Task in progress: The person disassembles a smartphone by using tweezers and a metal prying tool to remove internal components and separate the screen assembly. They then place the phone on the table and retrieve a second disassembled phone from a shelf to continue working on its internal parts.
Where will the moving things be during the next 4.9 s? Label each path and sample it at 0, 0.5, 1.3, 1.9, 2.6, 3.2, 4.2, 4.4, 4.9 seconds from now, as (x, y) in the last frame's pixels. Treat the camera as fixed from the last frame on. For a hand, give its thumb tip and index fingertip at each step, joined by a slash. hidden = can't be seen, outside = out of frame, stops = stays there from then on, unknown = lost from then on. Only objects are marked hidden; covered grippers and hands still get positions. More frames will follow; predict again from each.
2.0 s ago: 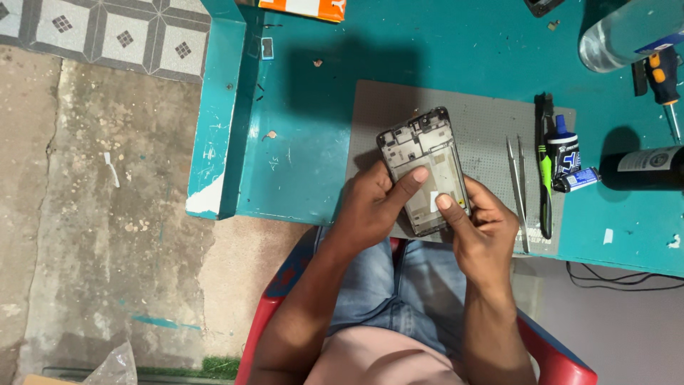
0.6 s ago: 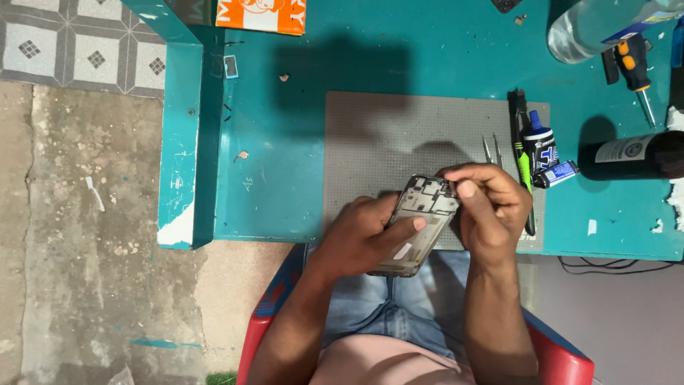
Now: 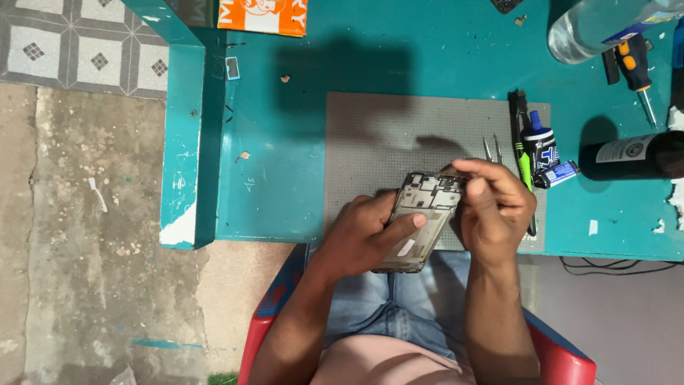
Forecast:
white smartphone with open back: (419, 221) (420, 222) (406, 213) (407, 205) (414, 211) (422, 215) (420, 215) stops
long metal tweezers: (493, 153) (493, 153) (493, 153) (502, 195) (532, 221) (554, 220) (548, 222) (561, 205) (559, 185)
left hand: (421, 218)/(409, 216) (420, 221)/(407, 220) (403, 201)/(407, 203) (402, 193)/(402, 194) (412, 203)/(406, 208) (418, 213)/(405, 216) (420, 214)/(406, 214) (420, 216)/(403, 214) (416, 225)/(415, 210)
right hand: (470, 185)/(462, 169) (453, 193)/(463, 170) (537, 180)/(549, 171) (496, 204)/(510, 201) (539, 240)/(527, 214) (499, 198)/(534, 194) (489, 191)/(518, 190) (489, 187)/(520, 183) (494, 170)/(514, 168)

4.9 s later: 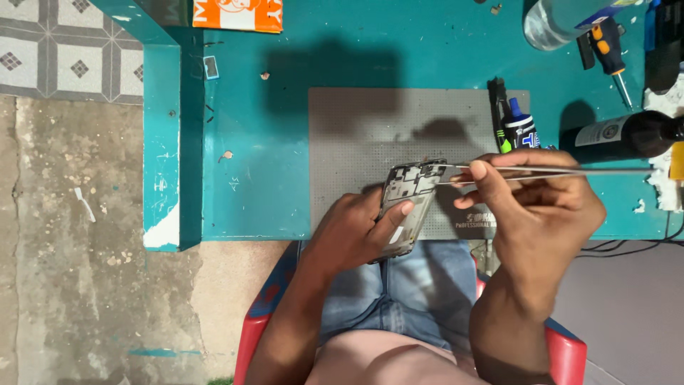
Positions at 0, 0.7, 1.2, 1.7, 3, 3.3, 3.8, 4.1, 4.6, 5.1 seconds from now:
white smartphone with open back: (407, 209) (408, 212) (413, 212) (415, 214) (384, 199) (386, 201) (395, 204) stops
long metal tweezers: (545, 172) (541, 132) (523, 121) (540, 132) (424, 258) (422, 258) (519, 291) (543, 274) (528, 265) (493, 223)
left hand: (407, 218)/(406, 203) (408, 214)/(393, 213) (410, 216)/(391, 219) (410, 218)/(398, 213) (385, 190)/(380, 188) (387, 195)/(384, 189) (392, 200)/(389, 198) (394, 204)/(390, 203) (393, 203)/(388, 205) (395, 201)/(394, 198)
right hand: (481, 159)/(501, 157) (488, 142)/(500, 133) (490, 137)/(496, 126) (517, 144)/(519, 145) (416, 258)/(433, 260) (422, 260)/(432, 259) (466, 266)/(481, 254) (486, 241)/(498, 226) (465, 224)/(485, 214) (445, 199)/(454, 190)

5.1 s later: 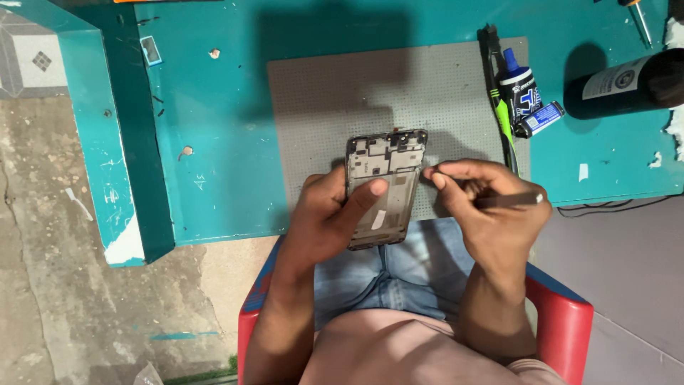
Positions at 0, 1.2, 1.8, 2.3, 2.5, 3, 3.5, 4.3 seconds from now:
long metal tweezers: (497, 200) (540, 192) (570, 208) (568, 213) (521, 210) (455, 204) (450, 198) (434, 208)
right hand: (441, 173)/(451, 162) (481, 195)/(477, 187) (519, 232)/(525, 212) (502, 227)/(501, 215) (445, 186)/(462, 172) (403, 156)/(418, 137) (413, 154)/(421, 137) (404, 156)/(412, 144)

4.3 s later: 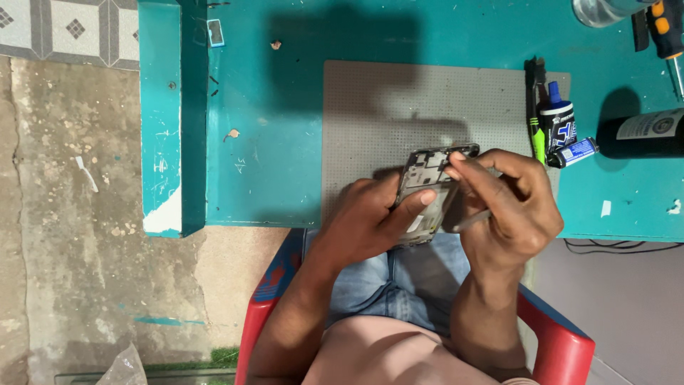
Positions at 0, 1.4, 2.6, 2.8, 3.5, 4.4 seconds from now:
white smartphone with open back: (430, 195) (427, 198) (404, 155) (401, 152) (432, 169) (412, 131)
long metal tweezers: (476, 218) (509, 155) (499, 189) (501, 186) (529, 239) (521, 101)
green and black toothbrush: (537, 135) (537, 135) (537, 135) (537, 135) (537, 135) (552, 68)
left hand: (430, 198)/(415, 196) (429, 194)/(408, 194) (388, 153)/(402, 142) (386, 151)/(402, 145) (368, 142)/(374, 105) (382, 125)/(380, 103)
right hand: (449, 168)/(464, 156) (453, 153)/(465, 140) (450, 193)/(448, 188) (450, 187)/(446, 177) (481, 212)/(472, 207) (509, 130)/(537, 78)

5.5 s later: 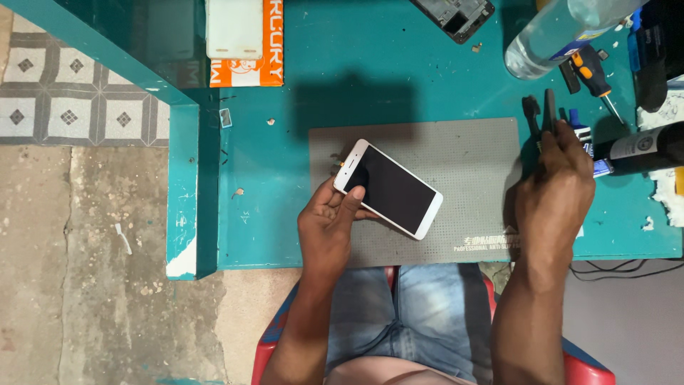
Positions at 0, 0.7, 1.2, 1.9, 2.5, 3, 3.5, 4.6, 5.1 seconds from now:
white smartphone with open back: (389, 189) (388, 191) (386, 192) (383, 190) (372, 170) (384, 178) (380, 174) (398, 171) (390, 168)
long metal tweezers: (549, 120) (516, 133) (511, 133) (496, 129) (516, 129) (506, 123) (474, 127) (445, 189) (449, 192)
green and black toothbrush: (532, 120) (533, 119) (581, 155) stops
left hand: (361, 188)/(359, 167) (359, 191)/(358, 170) (355, 189)/(357, 171) (352, 185)/(354, 168) (334, 173)/(338, 155) (346, 177)/(348, 158) (346, 177)/(344, 158) (358, 173)/(355, 156) (344, 170)/(346, 158)
right hand: (552, 171)/(546, 135) (531, 170)/(524, 150) (519, 167)/(516, 151) (500, 166)/(500, 146) (522, 165)/(520, 138) (515, 152)/(513, 130) (502, 166)/(493, 134) (423, 226)/(468, 183) (424, 222)/(466, 189)

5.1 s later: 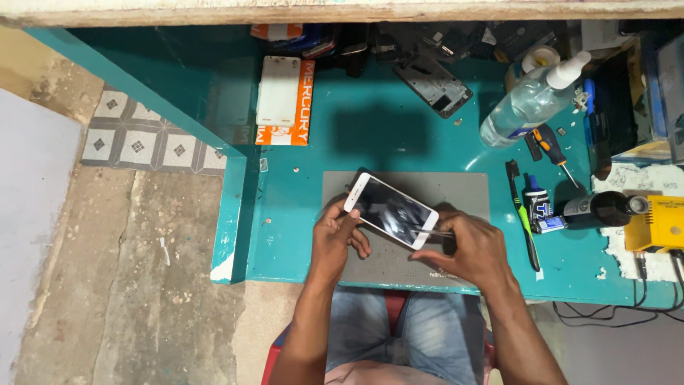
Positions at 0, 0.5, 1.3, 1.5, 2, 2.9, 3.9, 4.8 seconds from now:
white smartphone with open back: (391, 212) (394, 215) (398, 216) (403, 214) (402, 215) (404, 211) stops
long metal tweezers: (436, 233) (440, 245) (423, 252) (425, 261) (425, 262) (430, 259) stops
left hand: (356, 211)/(358, 203) (359, 214)/(361, 205) (363, 212)/(363, 204) (364, 206)/(361, 198) (333, 61)/(333, 55) (311, 60)/(312, 63) (314, 33)/(304, 19) (315, 47)/(307, 45)
right hand: (417, 256)/(449, 232) (430, 237)/(436, 204) (412, 259)/(414, 219) (417, 254)/(419, 223) (415, 254)/(417, 223) (417, 251)/(422, 217) stops

